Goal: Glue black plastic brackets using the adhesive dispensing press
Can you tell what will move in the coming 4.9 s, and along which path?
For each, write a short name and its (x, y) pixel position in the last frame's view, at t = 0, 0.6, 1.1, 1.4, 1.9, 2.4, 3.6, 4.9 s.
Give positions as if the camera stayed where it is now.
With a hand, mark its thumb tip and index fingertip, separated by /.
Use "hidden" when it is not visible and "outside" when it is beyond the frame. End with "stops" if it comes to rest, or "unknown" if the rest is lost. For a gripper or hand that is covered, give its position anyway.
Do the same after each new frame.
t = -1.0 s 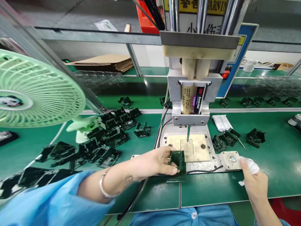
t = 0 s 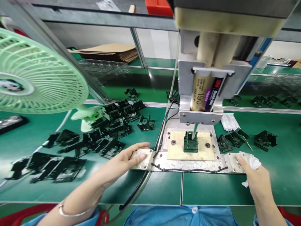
black plastic bracket: (190, 143) (190, 143) (190, 143) (190, 143) (190, 143) (190, 143) (190, 143) (185, 169)
left hand: (149, 154)/(151, 144) (144, 149)/(147, 147) (143, 149)/(146, 146) (144, 149)/(146, 146) (144, 149)/(146, 146) (144, 148)/(146, 146) (146, 148)/(145, 146) (196, 156)/(185, 158)
right hand: (236, 155)/(240, 159) (238, 157)/(244, 167) (238, 156)/(244, 165) (238, 156)/(243, 162) (238, 156)/(243, 161) (238, 156)/(242, 159) (239, 156)/(243, 157) (239, 156)/(243, 157)

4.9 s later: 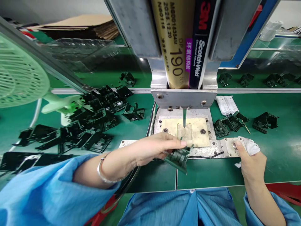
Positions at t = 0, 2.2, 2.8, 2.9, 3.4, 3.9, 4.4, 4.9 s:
black plastic bracket: (179, 157) (157, 78) (157, 78) (157, 78) hidden hidden hidden hidden
black plastic bracket: (127, 78) (127, 78) (143, 106) (148, 114) (184, 128) (184, 131) stops

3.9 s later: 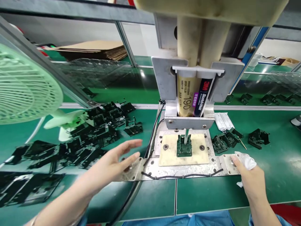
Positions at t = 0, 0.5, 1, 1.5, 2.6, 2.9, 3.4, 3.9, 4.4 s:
black plastic bracket: (133, 127) (133, 127) (133, 127) (133, 127) (141, 126) stops
left hand: (144, 151)/(144, 142) (132, 155)/(136, 150) (134, 156)/(135, 151) (135, 156)/(136, 152) (130, 122)/(136, 119) (135, 151)/(137, 148) (135, 157)/(136, 156) (135, 156)/(137, 155) (159, 156)/(152, 137)

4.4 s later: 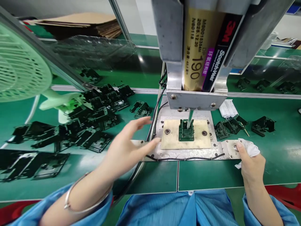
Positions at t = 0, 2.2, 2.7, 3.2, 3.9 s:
black plastic bracket: (186, 131) (161, 145) hidden hidden hidden
black plastic bracket: (141, 109) (141, 109) (140, 110) (138, 110) (186, 132)
left hand: (159, 139)/(152, 121) (159, 159)/(154, 127) unknown

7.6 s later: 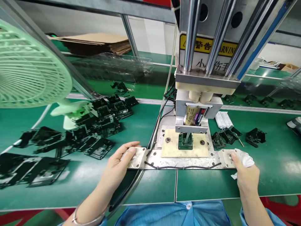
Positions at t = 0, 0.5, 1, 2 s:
black plastic bracket: (185, 141) (185, 141) (185, 141) (181, 184)
left hand: (137, 147)/(139, 145) (138, 147)/(139, 145) (138, 146)/(138, 144) (188, 187)/(186, 168)

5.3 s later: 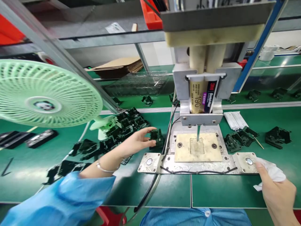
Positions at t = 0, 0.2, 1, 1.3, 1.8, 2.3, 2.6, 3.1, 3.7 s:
black plastic bracket: (157, 139) (165, 146) (197, 144) stops
left hand: (157, 143)/(158, 128) (167, 150)/(166, 136) (178, 150)/(174, 131) (158, 156)/(158, 148) (154, 152)/(155, 150) stops
right hand: (255, 163)/(259, 171) (255, 162)/(260, 168) (253, 157)/(258, 161) (245, 153)/(254, 156) (247, 154)/(256, 159) (247, 154)/(257, 159) (247, 154)/(257, 159) (247, 155)/(257, 161) (247, 154)/(255, 157)

